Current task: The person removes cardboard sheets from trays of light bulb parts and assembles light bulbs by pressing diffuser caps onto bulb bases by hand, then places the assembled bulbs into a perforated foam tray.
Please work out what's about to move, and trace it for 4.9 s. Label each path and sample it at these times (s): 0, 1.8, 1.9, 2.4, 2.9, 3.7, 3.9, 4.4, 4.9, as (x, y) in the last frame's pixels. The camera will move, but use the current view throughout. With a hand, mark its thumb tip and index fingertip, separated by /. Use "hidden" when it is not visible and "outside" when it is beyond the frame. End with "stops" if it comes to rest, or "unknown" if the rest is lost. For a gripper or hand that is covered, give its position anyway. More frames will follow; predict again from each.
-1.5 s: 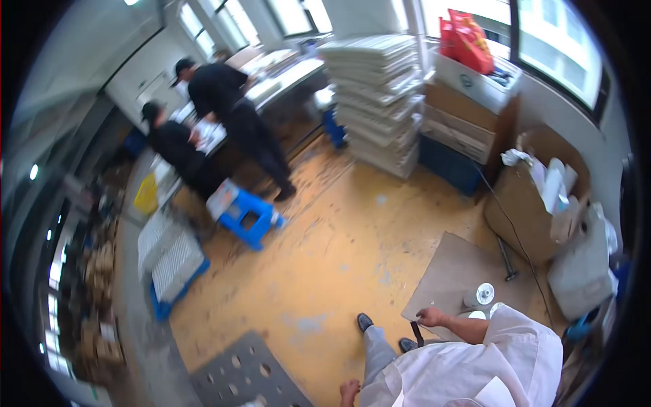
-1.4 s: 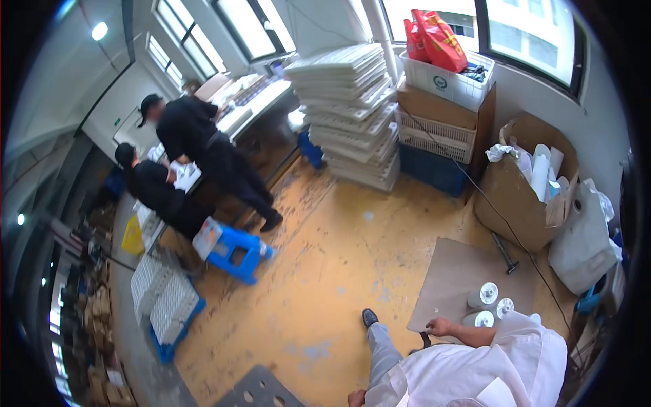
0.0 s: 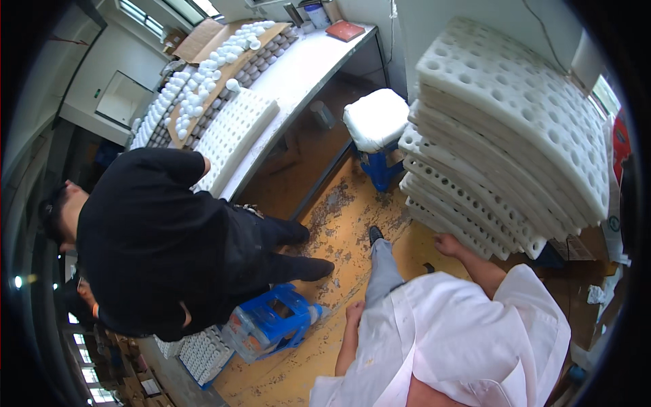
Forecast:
white assembled light bulb: hidden (242, 43) (242, 43) (242, 43) (248, 46) (208, 94) (217, 106) stops
white LED bulb base: hidden hidden hidden hidden hidden (194, 205) (196, 205) (188, 203) (239, 105)
left hand: (364, 302)/(364, 305) (241, 153)/(241, 152) (225, 116)/(225, 114) (239, 125)/(238, 125) (267, 127)/(267, 129) (199, 198)/(204, 211) (202, 197)/(204, 210) (193, 196)/(195, 203) (246, 100)/(243, 104)
right hand: (435, 247)/(433, 238) (349, 140)/(347, 137) (335, 126)/(334, 124) (273, 57)/(274, 52) (252, 49)/(261, 43) (222, 95)/(212, 89) (229, 109)/(218, 108) (256, 56)/(250, 46) (257, 63)/(256, 61)

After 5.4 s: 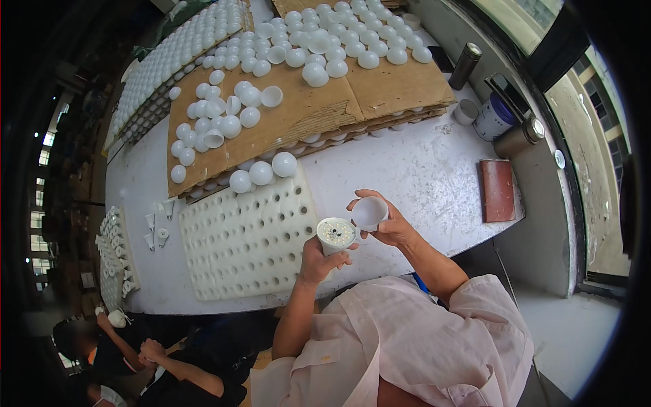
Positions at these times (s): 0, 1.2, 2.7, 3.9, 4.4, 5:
white diffuser cap: (369, 214) (355, 260) (303, 196) (291, 185) stops
white LED bulb base: (336, 236) (339, 263) (298, 207) hidden hidden hidden
white diffuser cap: (272, 97) (272, 97) (272, 97) (280, 101) (279, 151) (294, 199)
white LED bulb base: (169, 208) (169, 208) (169, 208) (176, 205) (164, 213) (271, 227)
left hand: (344, 250)/(345, 230) (352, 275)/(345, 266) (302, 265)/(303, 263) (182, 212)/(171, 213) (171, 213)/(167, 214) (278, 244)/(286, 224)
right hand: (382, 227)/(356, 193) (360, 280)/(332, 248) (309, 213)/(300, 180) (297, 108)/(296, 83) (296, 167)/(312, 133) (310, 215)/(298, 182)

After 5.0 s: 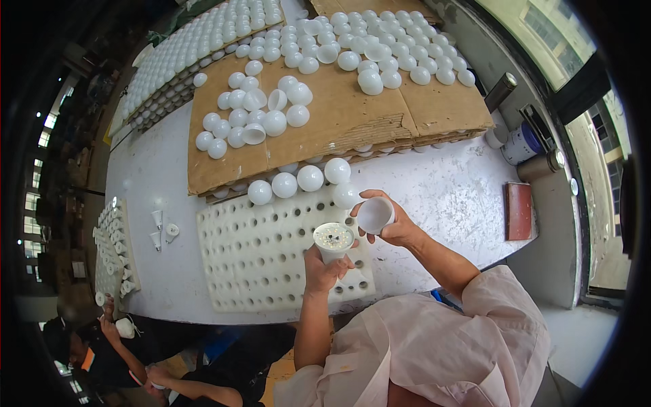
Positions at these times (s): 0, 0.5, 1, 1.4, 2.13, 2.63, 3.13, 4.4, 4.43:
white diffuser cap: (374, 215) (412, 232) (404, 256) (394, 278) (405, 290) (411, 304) (353, 257) (317, 202) (317, 202)
white LED bulb base: (333, 242) (446, 276) (433, 307) (416, 321) (434, 327) (436, 345) (346, 305) hidden hidden
left hand: (340, 261)/(342, 238) (381, 273)/(376, 250) (383, 283)/(375, 267) (388, 290)/(377, 274) (399, 288)/(394, 282) (404, 303)/(393, 298) (338, 265)/(351, 264) (204, 246)/(196, 242) (195, 244)/(185, 241)
right hand: (384, 232)/(361, 194) (417, 252)/(389, 215) (400, 281)/(381, 240) (394, 294)/(371, 265) (399, 295)/(385, 288) (401, 309)/(395, 304) (354, 277)/(342, 248) (371, 93)/(375, 71) (367, 95)/(369, 72)

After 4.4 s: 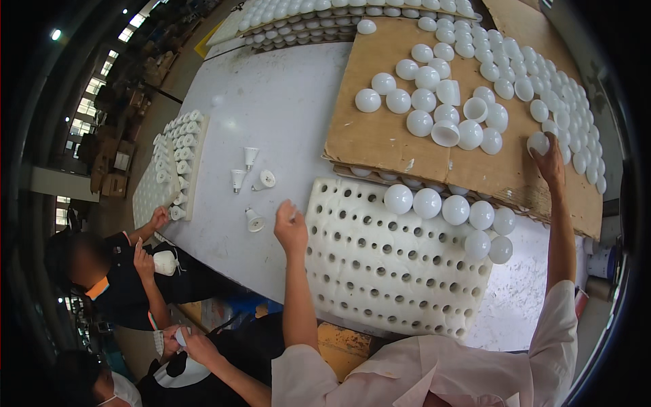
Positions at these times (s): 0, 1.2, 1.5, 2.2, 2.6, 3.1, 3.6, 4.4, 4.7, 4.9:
white diffuser cap: (539, 143) (540, 247) (530, 287) (534, 333) (520, 344) (500, 351) (492, 357) (489, 371) stops
white LED bulb base: (264, 180) (299, 187) (454, 287) (496, 329) (494, 340) (481, 339) (473, 340) (468, 354) stops
left hand: (298, 212)/(286, 203) (299, 186)/(290, 176) (451, 302)/(459, 277) (493, 342)/(496, 324) (494, 352)/(493, 339) (486, 352)/(482, 339) (482, 351)/(473, 338) (481, 360)/(474, 344) (483, 364)/(474, 348) (481, 356)/(470, 346)
right hand: (535, 150)/(545, 131) (537, 267)/(540, 225) (516, 306)/(524, 261) (518, 348)/(523, 305) (500, 354)/(510, 322) (486, 355)/(493, 327) (473, 355)/(480, 342) (469, 361)/(476, 357) (468, 364)/(474, 364) (469, 364)/(483, 355)

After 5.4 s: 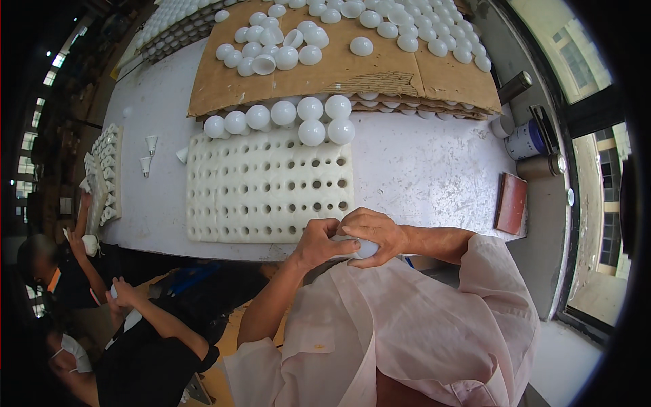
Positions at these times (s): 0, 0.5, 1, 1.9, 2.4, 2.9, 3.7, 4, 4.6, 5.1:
white diffuser cap: (367, 247) (370, 247) (369, 247) (365, 248) (333, 200) (287, 136) stops
white LED bulb base: (345, 242) (346, 242) (345, 245) (342, 244) (326, 221) hidden hidden hidden hidden hidden
white diffuser cap: (286, 58) (286, 58) (286, 58) (286, 58) (286, 58) (286, 58) (286, 58) (289, 61) (370, 118) (388, 180)
white LED bulb base: (182, 155) (182, 155) (182, 155) (182, 155) (182, 155) (182, 155) (174, 153) (171, 153) (303, 162) (349, 176)
left hand: (355, 243)/(348, 238) (361, 251)/(349, 238) (360, 254)/(349, 238) (352, 247)/(348, 241) (311, 197)/(339, 206) (272, 194)/(276, 191) (191, 157)/(190, 156) (175, 153)/(172, 156) (286, 162)/(297, 153) (335, 171)/(341, 160)
right hand: (351, 260)/(341, 228) (354, 256)/(345, 239) (353, 258)/(347, 238) (351, 255)/(346, 242) (328, 230)/(330, 181) (292, 153)/(283, 124) (308, 78)/(305, 55) (296, 74)/(289, 54) (365, 132)/(368, 103) (373, 203)/(378, 156)

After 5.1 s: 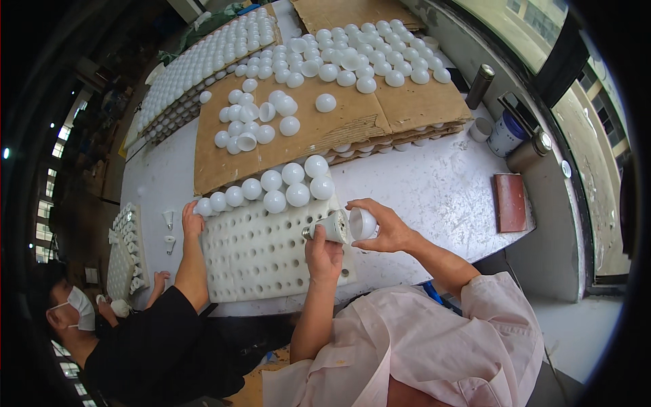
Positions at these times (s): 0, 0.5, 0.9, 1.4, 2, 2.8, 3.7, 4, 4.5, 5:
white diffuser cap: (362, 224) (359, 235) (352, 243) (341, 248) (282, 223) (253, 209) stops
white LED bulb base: (329, 228) (332, 238) (329, 245) (318, 249) (266, 231) hidden hidden hidden hidden hidden
brown cardboard sheet: (310, 107) (310, 107) (310, 107) (310, 107) (310, 107) (310, 103) (309, 102) (309, 111) (317, 115) (283, 91)
left hand: (317, 226)/(324, 215) (323, 236)/(325, 226) (324, 241)/(325, 233) (322, 244)/(323, 238) (290, 260)/(297, 258) (218, 175)/(223, 171) (200, 172)/(203, 173) (178, 184)/(177, 180) (101, 215)/(100, 208) (43, 217)/(45, 215)
right hand: (356, 246)/(351, 205) (356, 256)/(345, 214) (349, 261)/(336, 223) (331, 259)/(327, 237) (283, 238)/(272, 218) (380, 126)/(399, 115) (434, 108)/(434, 106) (453, 109)/(450, 105) (487, 91)/(478, 83) (519, 25)/(504, 26)

